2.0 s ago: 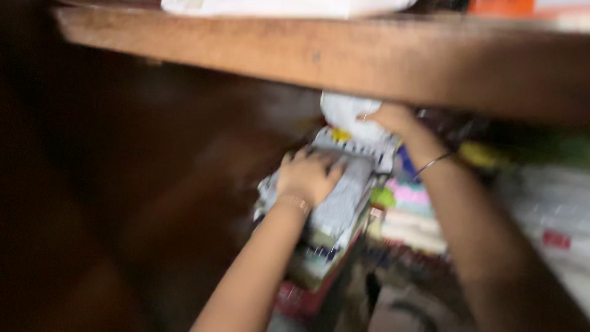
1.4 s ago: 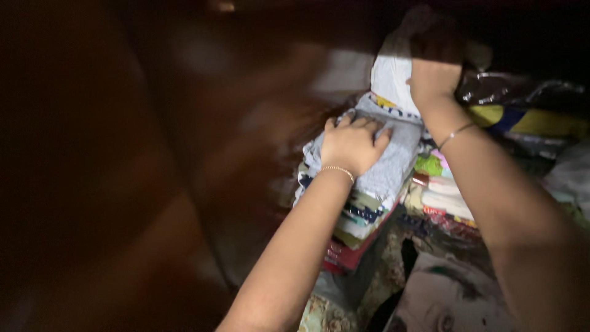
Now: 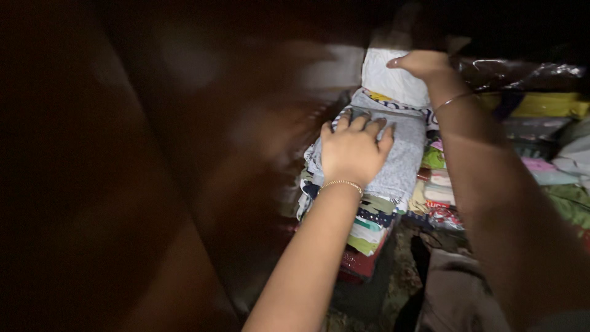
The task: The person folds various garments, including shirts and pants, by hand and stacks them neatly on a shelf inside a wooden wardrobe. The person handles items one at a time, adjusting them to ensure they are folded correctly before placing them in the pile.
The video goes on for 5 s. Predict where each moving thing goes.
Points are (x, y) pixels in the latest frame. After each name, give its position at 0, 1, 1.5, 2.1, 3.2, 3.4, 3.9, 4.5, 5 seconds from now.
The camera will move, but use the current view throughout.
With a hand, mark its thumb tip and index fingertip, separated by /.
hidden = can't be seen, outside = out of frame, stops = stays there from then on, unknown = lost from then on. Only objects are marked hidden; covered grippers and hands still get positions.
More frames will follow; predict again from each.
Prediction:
white plastic bag: (395, 72) (396, 70) (396, 69) (417, 89) stops
bundle of folded clothes with heather-grey top: (387, 161) (387, 161) (387, 161) (387, 161) (387, 161) (387, 161) (372, 168) stops
folded pink face-print shirt with dark garment beneath: (461, 295) (461, 295) (461, 295) (461, 295) outside outside (474, 327) stops
left hand: (389, 130)/(378, 123) (394, 130)/(381, 123) (395, 130)/(384, 122) (391, 148)/(394, 133) outside outside outside (377, 265)/(379, 225) (363, 256)/(374, 228)
right hand: (388, 68)/(408, 54) (428, 40)/(429, 38) (426, 70)/(428, 68) (453, 119)/(441, 115) (521, 311)/(520, 307) (508, 320)/(531, 319) (418, 150)/(417, 162) (401, 146)/(424, 163) (400, 138)/(396, 151)

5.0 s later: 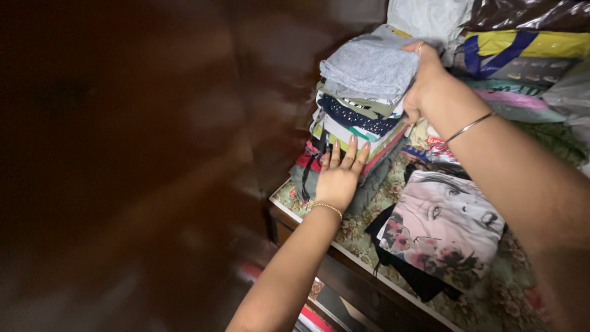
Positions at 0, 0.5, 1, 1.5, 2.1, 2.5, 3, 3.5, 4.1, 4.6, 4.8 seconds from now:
bundle of folded clothes with heather-grey top: (369, 81) (367, 76) (365, 75) (365, 71) (419, 51) outside outside outside (529, 183) stops
folded pale grey and green garments: (346, 136) (346, 136) (346, 136) (346, 136) (346, 136) (346, 136) (346, 136) (346, 136) (346, 136) (366, 115) (367, 105)
crumpled coral cloth: (563, 316) (563, 316) (563, 316) (563, 316) (563, 316) (563, 316) outside outside hidden hidden hidden
left hand: (353, 170)/(366, 144) (349, 167)/(364, 142) (347, 174)/(362, 151) (347, 183)/(363, 163) (344, 184)/(351, 178) (506, 215)/(536, 234) outside (542, 306)/(553, 275) (393, 185)/(387, 164) (366, 185)/(356, 153) (367, 182)/(363, 154)
right hand: (401, 47)/(396, 69) (402, 40)/(391, 64) (400, 43)/(396, 83) (399, 35)/(384, 55) (473, 48)/(440, 48) outside outside outside (553, 167)/(555, 158) (383, 107)/(387, 118) (384, 84)/(379, 89)

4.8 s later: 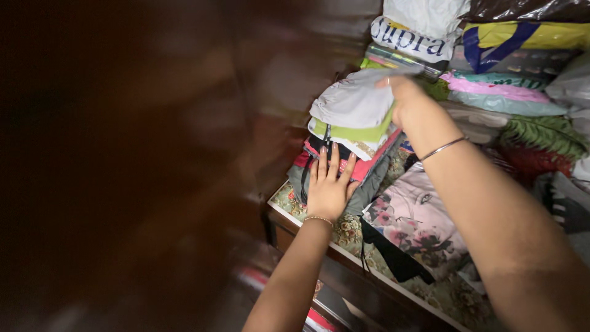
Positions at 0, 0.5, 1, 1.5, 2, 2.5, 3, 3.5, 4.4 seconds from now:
folded pale grey and green garments: (356, 103) (348, 101) (353, 99) (352, 107) (351, 104) (354, 109) (353, 112) (353, 99) outside
left hand: (358, 182)/(353, 154) (353, 183)/(351, 161) (345, 186)/(354, 166) (352, 181)/(349, 164) (353, 182)/(353, 164) (352, 181)/(350, 165) (350, 181)/(349, 166) (354, 185)/(350, 170) (356, 199)/(355, 184)
right hand: (373, 80)/(369, 86) (375, 75)/(367, 89) (378, 80)/(367, 77) (380, 96)/(365, 96) (361, 102)/(358, 111) (378, 112)/(379, 121) (377, 102)/(388, 106) (379, 76)/(366, 71) outside

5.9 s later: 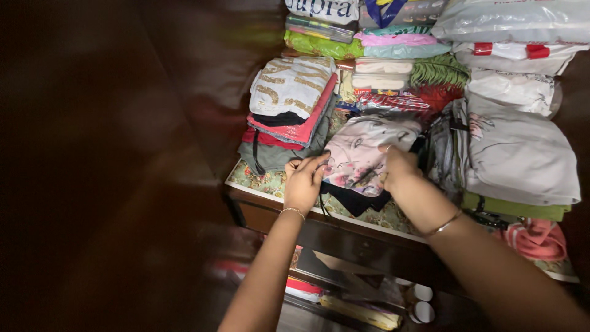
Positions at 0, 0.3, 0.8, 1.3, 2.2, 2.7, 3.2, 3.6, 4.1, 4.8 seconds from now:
folded pink face-print shirt with dark garment beneath: (367, 155) (367, 152) (359, 157) (363, 157) (336, 112) (314, 25) (298, 54) (299, 50) (306, 54) (302, 62)
left hand: (325, 170)/(328, 157) (325, 170)/(328, 157) (309, 162)/(309, 156) (317, 165)/(315, 155) (312, 128)/(310, 115) (287, 45)/(271, 49) (269, 60)/(260, 71) (282, 71)/(249, 63) (306, 47)/(302, 37) (298, 55)/(293, 40)
right hand: (381, 148)/(384, 154) (378, 137)/(375, 139) (376, 149)/(374, 150) (377, 143)/(364, 142) (386, 107)/(368, 96) (356, 10)/(342, 3) (328, 37)/(323, 40) (323, 41)/(339, 51) (352, 7)/outside (336, 77)/(326, 71)

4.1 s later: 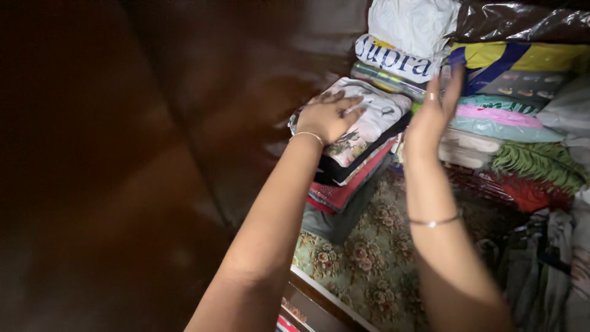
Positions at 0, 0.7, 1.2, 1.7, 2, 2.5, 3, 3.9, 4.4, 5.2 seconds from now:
folded pink face-print shirt with dark garment beneath: (358, 120) (353, 126) (345, 123) (343, 123) (339, 122) (340, 108) (372, 76) (336, 124) (339, 121) (355, 126)
folded plain black garment: (327, 178) (327, 178) (327, 178) (327, 178) (327, 178) (326, 167) (345, 148) (292, 234) (381, 264) (381, 264)
left hand: (361, 112)/(360, 98) (349, 118)/(348, 100) (350, 209)/(327, 183) (339, 213)/(329, 193) (337, 210)/(331, 196) (335, 161)/(333, 172) (337, 133)/(342, 136) (258, 252)/(278, 236) (334, 189)/(333, 197) (321, 137)/(302, 143)
right hand: (430, 78)/(452, 67) (393, 145)/(382, 133) (365, 174)/(373, 163) (393, 124)/(365, 142) (360, 109)/(353, 130) (381, 89)/(353, 97) (410, 63)/(375, 65) (361, 124)/(339, 122) (373, 116)/(341, 112) (385, 112)/(381, 112)

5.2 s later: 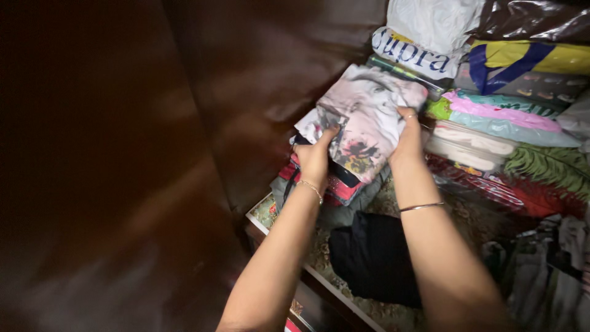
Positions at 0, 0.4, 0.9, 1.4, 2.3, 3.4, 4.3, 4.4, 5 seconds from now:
folded pink face-print shirt with dark garment beneath: (369, 120) (368, 123) (360, 122) (365, 120) (360, 123) (352, 157) stops
folded plain black garment: (380, 258) (380, 258) (380, 258) (380, 258) (380, 258) (406, 291) (388, 294) (390, 297) (449, 170)
left hand: (333, 130)/(312, 135) (370, 129)/(365, 103) (396, 118)/(373, 100) (373, 168)/(395, 128) (366, 120)/(357, 101) (390, 274)/(357, 249) (390, 331)/(371, 272) (388, 305)/(356, 268) (413, 187)/(391, 156)
right hand: (399, 107)/(393, 106) (401, 118)/(418, 129) (381, 133)/(406, 127) (413, 139)/(406, 130) (358, 94)/(369, 78) (380, 259)/(395, 248) (402, 262)/(444, 266) (399, 263)/(443, 269) (470, 127)/(534, 111)

